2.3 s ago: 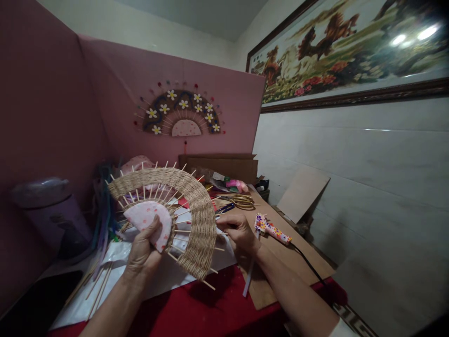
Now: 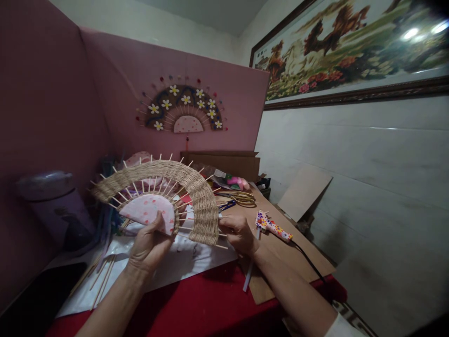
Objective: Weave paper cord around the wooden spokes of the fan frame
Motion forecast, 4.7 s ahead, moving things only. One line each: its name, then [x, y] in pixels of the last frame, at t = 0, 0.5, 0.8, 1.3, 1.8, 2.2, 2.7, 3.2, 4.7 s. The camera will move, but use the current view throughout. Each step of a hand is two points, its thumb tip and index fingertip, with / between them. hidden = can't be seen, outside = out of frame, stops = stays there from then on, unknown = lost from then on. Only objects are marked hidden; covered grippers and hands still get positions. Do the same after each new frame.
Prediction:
woven paper cord fan with wooden spokes and pink center: [154, 198] [152, 198] [149, 198] [147, 197] [154, 189] [164, 179] [161, 181] [161, 184] [168, 186]
left hand: [162, 214]/[167, 200] [157, 210]/[169, 198] [154, 209]/[165, 198] [154, 209]/[165, 198] [163, 201]/[170, 191] [173, 189]/[179, 180] [166, 191]/[174, 182] [163, 194]/[172, 184] [173, 196]/[177, 190]
right hand: [222, 227]/[221, 235] [222, 228]/[214, 228] [217, 230]/[214, 235] [219, 227]/[217, 231] [222, 224]/[217, 225] [227, 216]/[224, 216] [225, 216]/[221, 217] [222, 214]/[218, 216] [231, 207]/[227, 209]

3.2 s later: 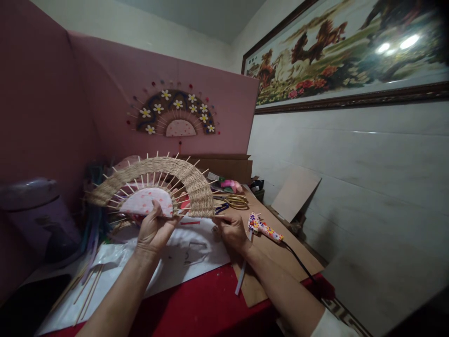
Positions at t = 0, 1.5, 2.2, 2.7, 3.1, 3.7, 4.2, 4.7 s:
woven paper cord fan with wooden spokes and pink center: [152, 189] [160, 192] [164, 192] [169, 192] [171, 193] [174, 196] [176, 196] [180, 200]
left hand: [155, 199]/[164, 189] [164, 201]/[169, 195] [170, 203]/[173, 202] [171, 206]/[178, 205] [170, 205]/[178, 201] [171, 207]/[179, 206] [174, 209]/[180, 208] [175, 211]/[182, 209]
right hand: [214, 218]/[210, 220] [223, 211]/[220, 213] [226, 209]/[225, 211] [224, 209]/[223, 212] [224, 209]/[222, 211] [228, 206]/[227, 207] [228, 207]/[228, 209] [226, 208]/[226, 212]

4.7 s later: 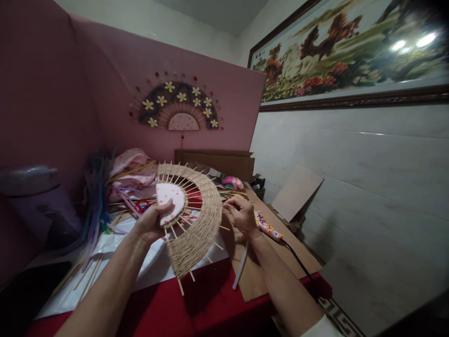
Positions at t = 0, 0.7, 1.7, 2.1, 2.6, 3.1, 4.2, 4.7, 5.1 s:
woven paper cord fan with wooden spokes and pink center: [180, 194] [180, 194] [190, 194] [185, 153] [188, 121] [175, 105] [183, 160] [197, 180] [209, 195]
left hand: [174, 204]/[182, 203] [172, 201]/[181, 201] [182, 200]/[198, 198] [172, 159]/[190, 154] [173, 126]/[191, 118] [160, 112]/[181, 105] [202, 169]/[211, 173] unknown

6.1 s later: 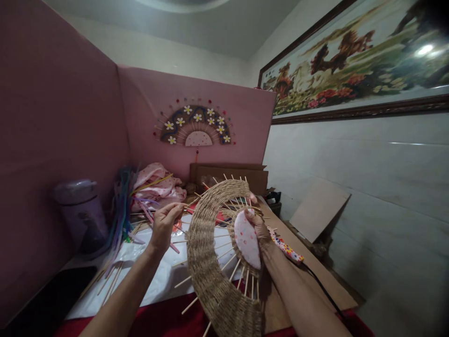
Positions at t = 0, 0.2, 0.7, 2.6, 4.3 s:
left hand: [183, 205]/[187, 207] [188, 210]/[188, 210] [186, 210]/[187, 213] [186, 206]/[195, 217] [191, 218]/[199, 216]

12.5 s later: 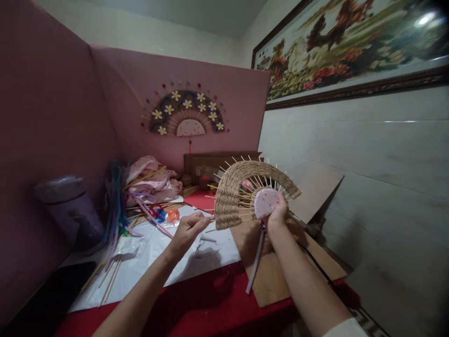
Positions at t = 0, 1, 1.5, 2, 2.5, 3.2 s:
left hand: [209, 217]/[201, 235] [212, 225]/[213, 229] [214, 228]/[217, 229] [218, 223]/[219, 229] [210, 221]/[209, 224] [210, 223]/[204, 229]
right hand: [283, 192]/[271, 192] [291, 191]/[282, 194] [292, 192]/[283, 194] [290, 193]/[277, 192] [283, 191]/[277, 194] [279, 192]/[274, 196]

